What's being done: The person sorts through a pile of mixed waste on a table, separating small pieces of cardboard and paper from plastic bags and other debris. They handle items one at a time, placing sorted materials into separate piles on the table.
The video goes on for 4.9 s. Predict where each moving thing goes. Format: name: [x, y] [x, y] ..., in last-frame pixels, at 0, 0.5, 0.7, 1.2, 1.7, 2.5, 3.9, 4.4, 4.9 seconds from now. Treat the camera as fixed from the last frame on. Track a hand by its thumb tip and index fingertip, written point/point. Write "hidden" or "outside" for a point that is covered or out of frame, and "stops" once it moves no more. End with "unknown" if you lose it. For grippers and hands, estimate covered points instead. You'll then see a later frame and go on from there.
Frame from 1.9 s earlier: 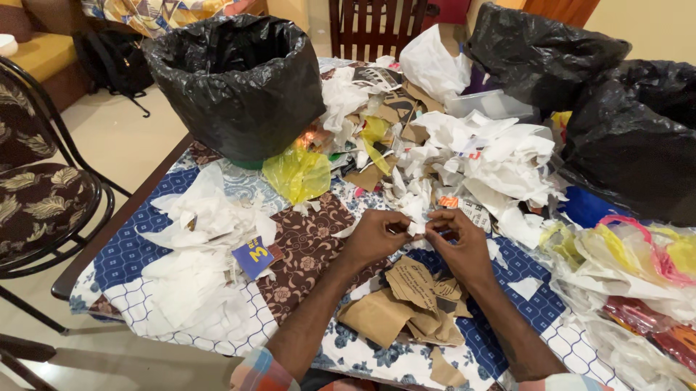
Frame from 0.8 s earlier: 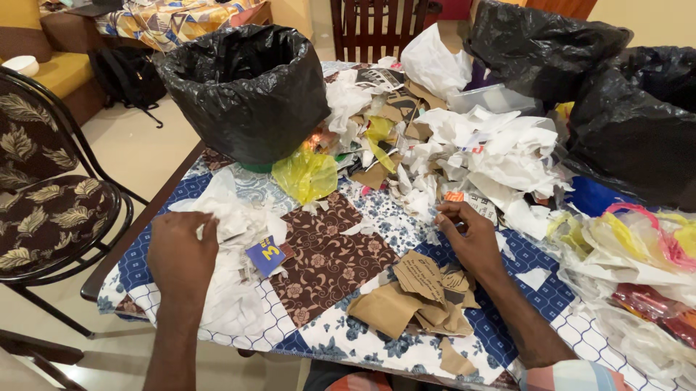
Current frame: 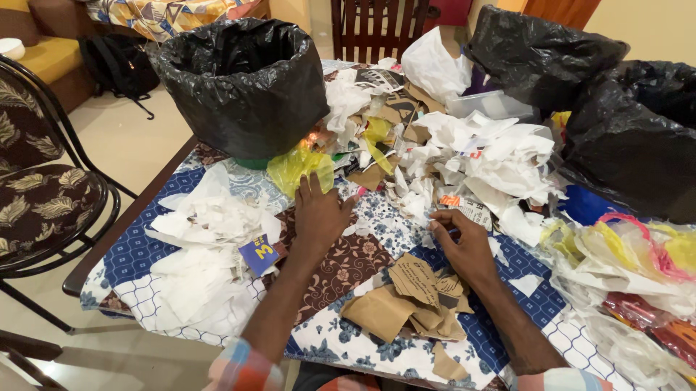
crumpled yellow plastic bag: [300, 169] [386, 183] [412, 205] [427, 211] [444, 207] [426, 219] outside outside outside
left hand: [356, 198]/[335, 193] [393, 215]/[397, 206] [404, 222]/[403, 206] [399, 220]/[401, 200] [390, 269]/[396, 255] [409, 230]/[406, 199] [364, 210]/[373, 198] [383, 218]/[386, 205] [384, 213]/[391, 202]
right hand: [432, 227]/[433, 218] [424, 231]/[437, 199] [415, 242]/[433, 194] [440, 223]/[452, 217] [457, 215]/[469, 196] [439, 236]/[435, 222] [687, 242]/outside [450, 225]/[458, 198] [432, 232]/[433, 218]

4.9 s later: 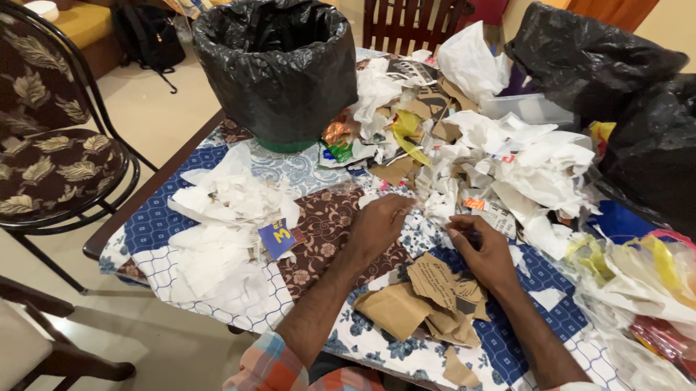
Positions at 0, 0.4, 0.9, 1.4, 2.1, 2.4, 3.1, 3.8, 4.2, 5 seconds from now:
small clear plastic scrap: hidden [432, 226] [440, 229] [498, 231] hidden hidden hidden hidden hidden hidden
white tissue sheet: [549, 174] [549, 174] [549, 174] [549, 174] [549, 174] [549, 174] [531, 185] [447, 215] [427, 200] [445, 206]
left hand: [406, 211]/[414, 201] [428, 230]/[428, 208] [429, 226]/[424, 210] [424, 220]/[421, 210] [427, 225]/[427, 212] [426, 225]/[425, 213] [418, 221]/[417, 212] [420, 225]/[427, 213] [397, 198]/[399, 187] [405, 213]/[406, 192]
right hand: [452, 236]/[454, 222] [440, 245]/[445, 217] [452, 239]/[454, 230] [501, 241]/[503, 234] outside outside [495, 224]/[503, 205] [463, 244]/[468, 217] [478, 231]/[483, 211] [476, 213]/[476, 202]

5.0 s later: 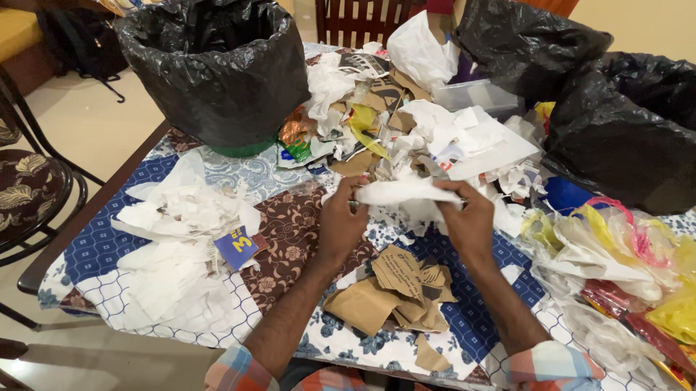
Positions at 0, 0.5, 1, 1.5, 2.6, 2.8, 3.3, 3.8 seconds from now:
white tissue sheet: [406, 193] [396, 173] [378, 173] [375, 157] [170, 206] [175, 197] [179, 207] [179, 207]
left hand: [367, 205]/[365, 184] [388, 206]/[382, 179] [378, 207]/[378, 200] [360, 193]/[360, 184] [207, 229]/[204, 222] [212, 216]/[205, 203] [401, 205]/[402, 196] [418, 214]/[416, 201]
right hand: [435, 198]/[434, 187] [436, 213]/[426, 192] [421, 222]/[415, 197] [426, 219]/[422, 198] [432, 213]/[430, 190] [441, 208]/[441, 187] [440, 208]/[443, 188] [447, 211]/[449, 194]

